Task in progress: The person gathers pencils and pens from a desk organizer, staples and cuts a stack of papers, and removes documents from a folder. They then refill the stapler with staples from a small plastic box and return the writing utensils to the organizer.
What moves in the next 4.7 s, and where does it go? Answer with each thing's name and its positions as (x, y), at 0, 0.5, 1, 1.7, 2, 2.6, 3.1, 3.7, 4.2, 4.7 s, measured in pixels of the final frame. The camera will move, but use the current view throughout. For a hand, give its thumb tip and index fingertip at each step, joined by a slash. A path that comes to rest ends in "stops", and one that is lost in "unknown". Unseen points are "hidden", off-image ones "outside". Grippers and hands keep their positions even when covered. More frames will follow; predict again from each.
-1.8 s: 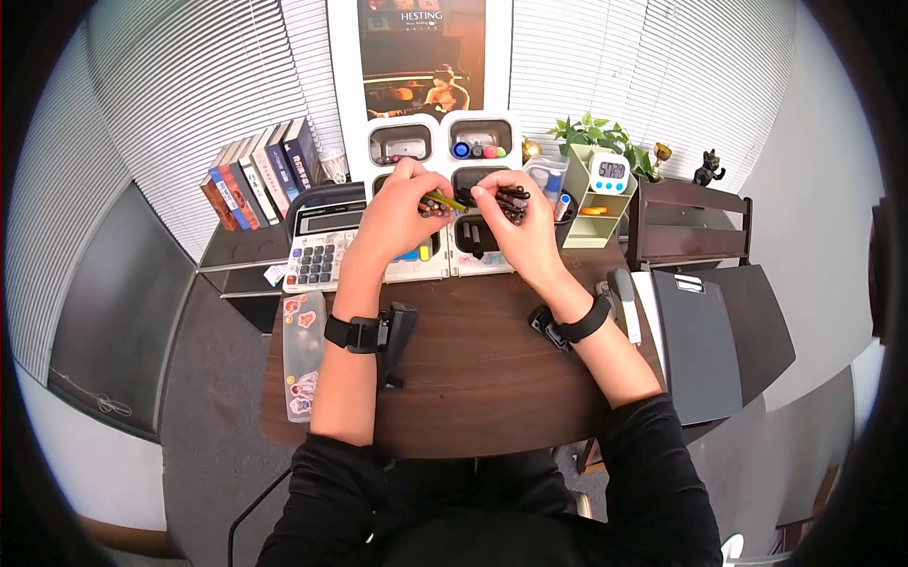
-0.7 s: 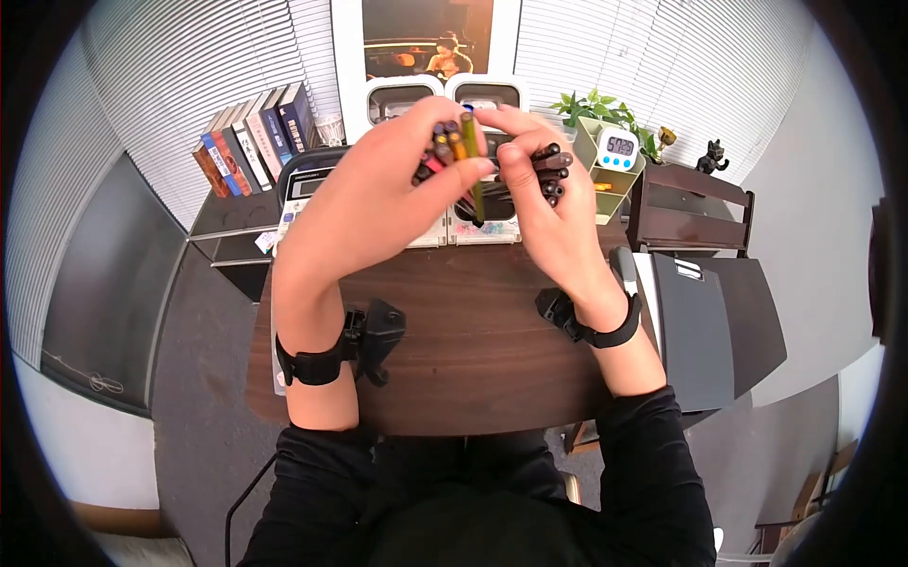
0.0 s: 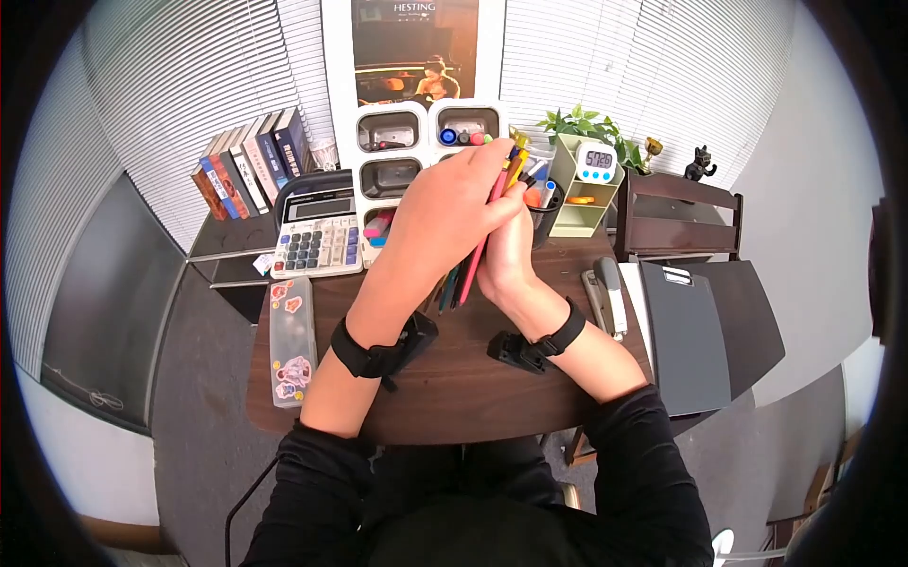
bunch of colored pencils: (482, 227) (465, 287) (475, 278) (469, 282) (488, 269) (479, 285) (469, 292) (480, 300) (485, 290) (494, 290)
left hand: (516, 188)/(501, 143) (520, 221)/(498, 210) (527, 213)/(507, 180) (485, 188)/(484, 175) (472, 199)/(476, 186) (465, 313)/(464, 305) (466, 301)/(450, 280) (478, 303)/(466, 279) (470, 306)/(467, 276) (464, 277)/(462, 262)
right hand: (511, 174)/(474, 168) (507, 208)/(457, 212) unknown

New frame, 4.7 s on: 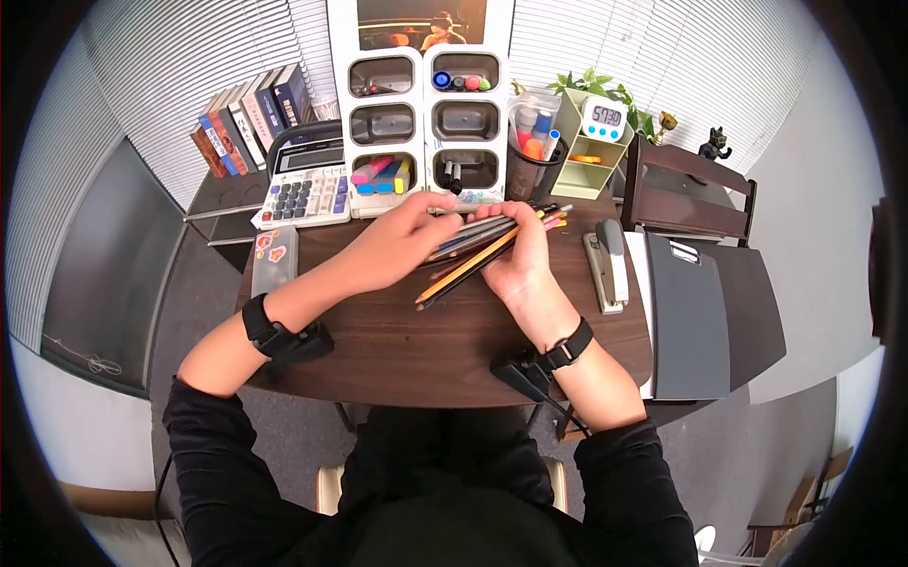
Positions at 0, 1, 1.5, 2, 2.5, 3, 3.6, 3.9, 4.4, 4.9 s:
bunch of colored pencils: (485, 244) (506, 194) (481, 230) (489, 247) (495, 241) (494, 241) (504, 224) (503, 231) (501, 235) (496, 240)
left hand: (451, 225)/(452, 212) (424, 181)/(451, 184) (436, 225)/(438, 213) (467, 247)/(466, 229) (471, 254)/(480, 223) (475, 241)/(476, 211) (476, 238)/(489, 208) (477, 230)/(488, 201) (470, 251)/(479, 219) (480, 264)/(478, 218)
right hand: (504, 200)/(501, 204) (493, 157)/(504, 155) (483, 195)/(470, 193) (484, 213)/(469, 214) (494, 205)/(477, 204) (497, 200)/(475, 197) (506, 191)/(485, 190) (515, 187)/(489, 190) (507, 194)/(484, 201) (500, 196)/(484, 198)

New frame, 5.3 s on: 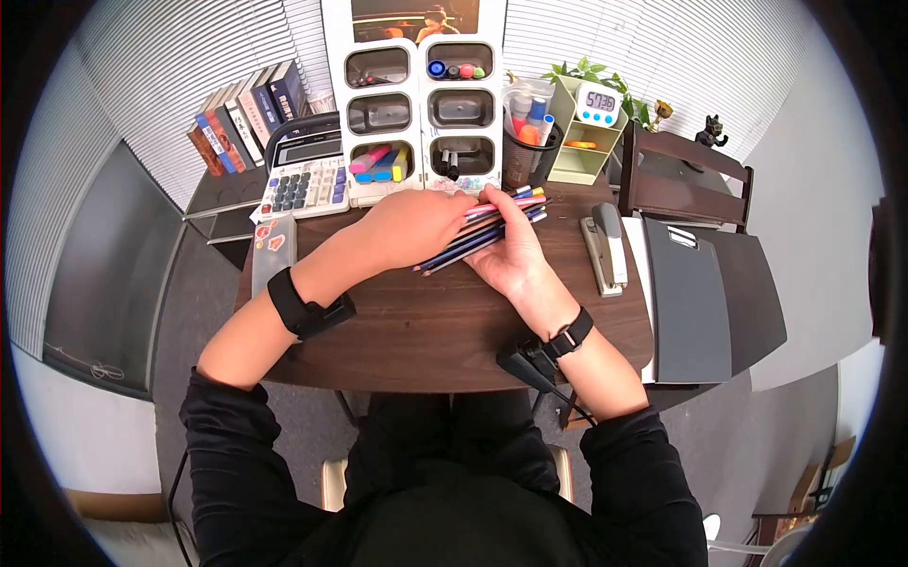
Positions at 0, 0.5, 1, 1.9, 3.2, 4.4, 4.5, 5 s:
bunch of colored pencils: (482, 230) (490, 224) (478, 229) (474, 235) (477, 228) (332, 242) (330, 243) (314, 254)
left hand: (461, 225)/(463, 205) (473, 249)/(470, 211) (458, 224)/(455, 208) (459, 268)/(443, 233) (472, 256)/(449, 229) (328, 285)/(310, 241) (327, 283)/(308, 241) (339, 291)/(321, 282)
right hand: (490, 185)/(473, 189) (489, 190)/(475, 192) (485, 186)/(466, 193) (463, 208)/(448, 213) (468, 202)/(457, 213) (329, 246)/(320, 257) (328, 247)/(320, 257) (305, 261)/(320, 234)

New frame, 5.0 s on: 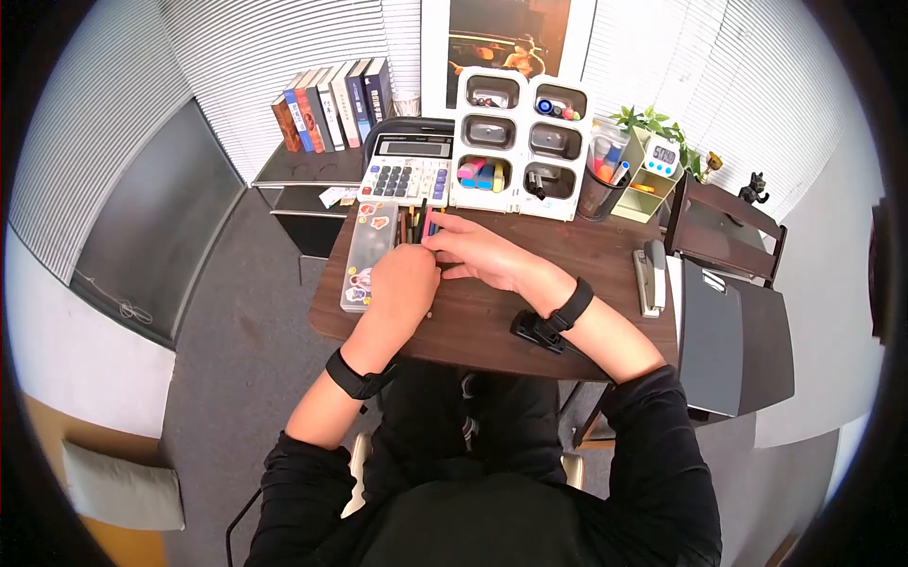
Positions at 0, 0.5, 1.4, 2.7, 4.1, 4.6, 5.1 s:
dark gray clipboard folder: (712, 335) (712, 335) (712, 335) (711, 342) (616, 365) (521, 333) (518, 327)
left hand: (434, 273)/(420, 262) (449, 285)/(434, 246) (485, 275)/(484, 238) (524, 295)/(516, 250) (573, 309)/(565, 260) (519, 386)/(527, 325) (514, 356)/(514, 298)
right hand: (423, 240)/(426, 222) (444, 239)/(440, 225) (511, 236)/(498, 228) (727, 339)/(745, 337) (700, 370)/(685, 372) (608, 351)/(594, 334) (625, 357)/(609, 329)

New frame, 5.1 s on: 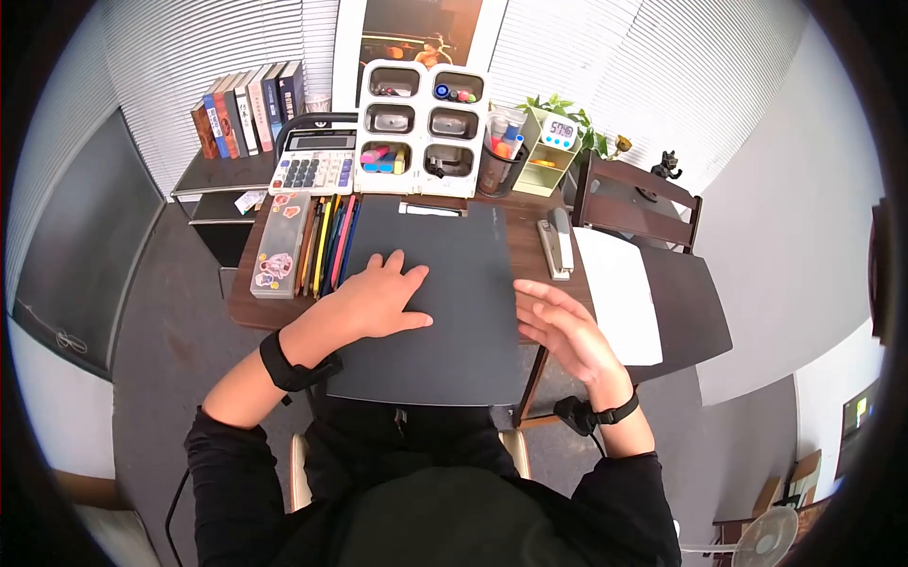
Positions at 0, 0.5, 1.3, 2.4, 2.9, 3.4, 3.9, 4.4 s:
dark gray clipboard folder: (428, 299) (391, 287) (343, 287) (352, 304) (353, 296) stops
gray stapler: (556, 244) (556, 244) (556, 244) (554, 249) (555, 276) stops
left hand: (425, 322)/(420, 269) (386, 238)/(386, 193) (196, 195)/(231, 155) (230, 280)/(222, 235) (465, 321)/(505, 309) (482, 310)/(495, 313) (486, 308)/(495, 309) (492, 307)/(499, 312)
right hand: (534, 307)/(515, 285) (468, 236)/(443, 181) (410, 320)/(383, 283) (558, 254)/(566, 226) (563, 287)/(567, 263) stops

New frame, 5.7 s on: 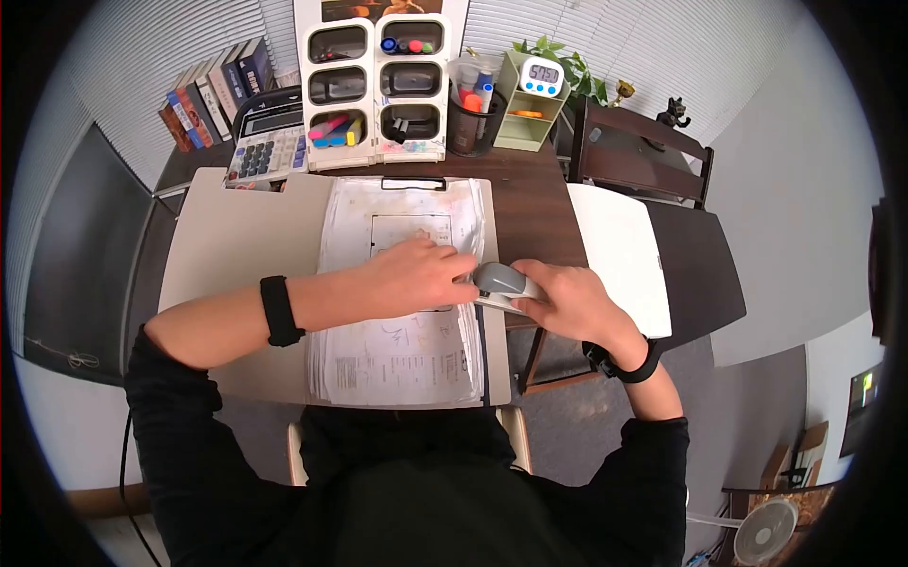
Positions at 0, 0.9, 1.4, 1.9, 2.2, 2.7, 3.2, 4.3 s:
gray stapler: (511, 288) (520, 285) (547, 242) (552, 217) (546, 199) (546, 200) (544, 201) (527, 302)
left hand: (442, 294)/(459, 293) (440, 302)/(472, 300) (436, 293)/(463, 247) (434, 298)/(478, 252) (435, 299)/(477, 250) (436, 301)/(477, 249) (447, 295)/(495, 286) (450, 297)/(468, 295)
right hand: (521, 301)/(518, 270) (529, 297)/(522, 268) (552, 255)/(558, 227) (550, 222)/(563, 181) (541, 199)/(554, 163) (521, 132)/(529, 111) (542, 209)/(553, 175) (544, 316)/(535, 283)

